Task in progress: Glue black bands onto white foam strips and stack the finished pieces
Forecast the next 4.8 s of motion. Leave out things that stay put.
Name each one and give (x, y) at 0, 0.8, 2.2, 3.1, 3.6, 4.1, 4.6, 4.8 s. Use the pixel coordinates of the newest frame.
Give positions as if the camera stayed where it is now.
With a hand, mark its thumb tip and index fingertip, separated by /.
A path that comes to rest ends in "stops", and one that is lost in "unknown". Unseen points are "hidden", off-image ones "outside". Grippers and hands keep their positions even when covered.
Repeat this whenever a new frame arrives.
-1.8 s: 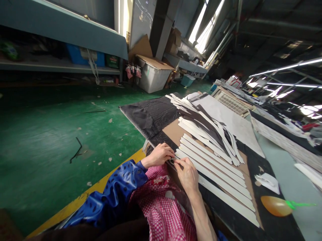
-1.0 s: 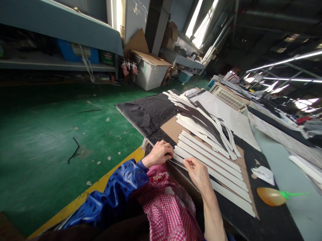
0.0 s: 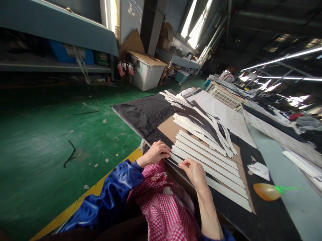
white foam strip: (210, 181) (209, 182) (206, 178) (204, 177) (204, 178) (203, 177) (196, 172) (195, 172)
black band: (210, 186) (209, 186) (204, 180) (199, 177) (203, 179) (203, 180) (194, 174) (193, 174)
left hand: (170, 156)/(170, 157) (171, 159)/(169, 160) (176, 166)/(185, 168) (178, 150)/(182, 153) (193, 175)/(203, 178) (197, 180)/(202, 184) (209, 180)/(217, 185) (211, 183)/(217, 185)
right hand: (181, 163)/(182, 167) (180, 164)/(182, 168) (202, 175)/(206, 182) (200, 176)/(203, 181) (209, 180)/(213, 184) (217, 186)/(219, 190) (215, 186)/(218, 189) (221, 189)/(227, 194)

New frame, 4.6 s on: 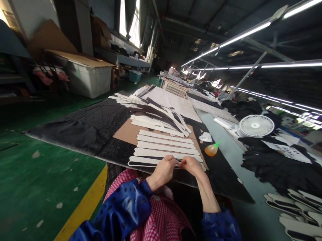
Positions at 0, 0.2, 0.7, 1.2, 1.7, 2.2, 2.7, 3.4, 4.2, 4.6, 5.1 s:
left hand: (171, 165)/(178, 165) (176, 166)/(181, 165) (180, 170)/(184, 169) (182, 172)/(184, 171) (181, 171)/(184, 171) (181, 171)/(184, 171) (181, 172)/(183, 171) stops
right hand: (179, 166)/(182, 167) (183, 167)/(188, 168) (201, 167)/(202, 168) (204, 167)/(204, 168) (205, 169)/(205, 169) (204, 169)/(205, 169) (203, 167)/(204, 167) (204, 171)/(202, 169) (204, 170)/(204, 173) (200, 172)/(198, 173) (213, 171)/(209, 169)

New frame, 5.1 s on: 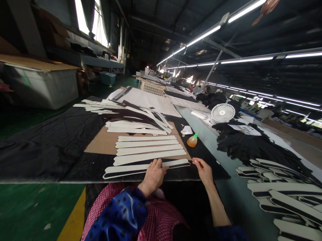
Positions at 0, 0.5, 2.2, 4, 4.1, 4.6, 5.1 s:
white foam strip: (150, 156) (150, 156) (150, 156) (157, 170) stops
black band: hidden hidden hidden hidden hidden (221, 169) (218, 176)
left hand: (164, 171)/(168, 169) (170, 182)/(174, 177) (113, 156)/(116, 152) (113, 168)/(114, 158) (114, 168)/(115, 159) (123, 170)/(125, 162) (196, 186)/(208, 171)
right hand: (195, 160)/(191, 159) (189, 178)/(185, 191) (261, 146)/(252, 143) unknown

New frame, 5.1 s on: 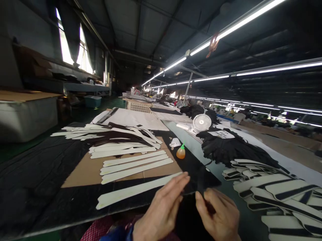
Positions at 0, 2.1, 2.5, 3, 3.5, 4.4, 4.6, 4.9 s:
black band: (197, 183) (151, 200) (153, 196) (149, 199) (149, 201) (149, 200) (149, 200) (156, 196)
left hand: (180, 198)/(189, 180) (106, 195)/(113, 193) (111, 199)/(115, 199) (111, 201)/(115, 199) (109, 200)/(114, 200) (111, 202)/(113, 201) stops

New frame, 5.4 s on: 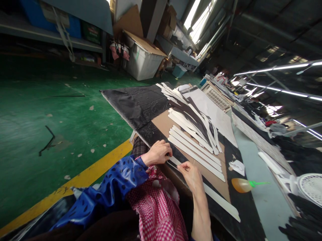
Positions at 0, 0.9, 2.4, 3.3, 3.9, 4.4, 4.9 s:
black band: (206, 195) (204, 193) (204, 195) (203, 195) (203, 198) (203, 198) (197, 186)
left hand: (169, 158)/(170, 158) (167, 146)/(171, 148) (173, 164)/(180, 165) (179, 176)/(184, 171) (180, 175)/(184, 171) (179, 174)/(183, 170) (177, 170)/(182, 165)
right hand: (179, 165)/(180, 170) (179, 165)/(179, 171) (179, 165)/(178, 169) (183, 167)/(178, 168) (183, 167)/(179, 170) (182, 167)/(179, 169) (190, 169)/(192, 177)

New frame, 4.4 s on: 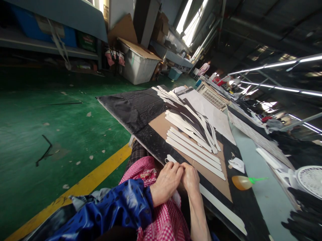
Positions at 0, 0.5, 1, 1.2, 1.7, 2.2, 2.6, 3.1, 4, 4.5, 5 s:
white foam strip: (203, 191) (201, 185) (201, 185) (201, 185) (202, 187) (200, 186) (199, 185) (199, 185) (191, 179) (188, 175) (184, 173)
black band: (203, 197) (197, 186) (198, 188) (198, 188) (197, 188) (196, 187) (197, 187) (197, 188) (189, 182) (186, 178) (182, 175)
left hand: (178, 176)/(182, 171) (176, 171)/(180, 166) (177, 176)/(179, 174) (177, 176)/(179, 173) (173, 163)/(182, 159) (185, 176)/(190, 177) (186, 176)/(189, 181) (187, 176)/(189, 181) (192, 179)/(197, 183) (192, 181)/(195, 188) (202, 188)/(206, 192)
right hand: (181, 168)/(178, 171) (189, 170)/(191, 177) (192, 178)/(194, 183) (191, 178)/(193, 183) (191, 178)/(193, 183) (190, 178)/(191, 183) (206, 188)/(207, 194) (204, 189)/(205, 193) (204, 189)/(206, 191) (211, 195)/(212, 199) (209, 195)/(210, 199)

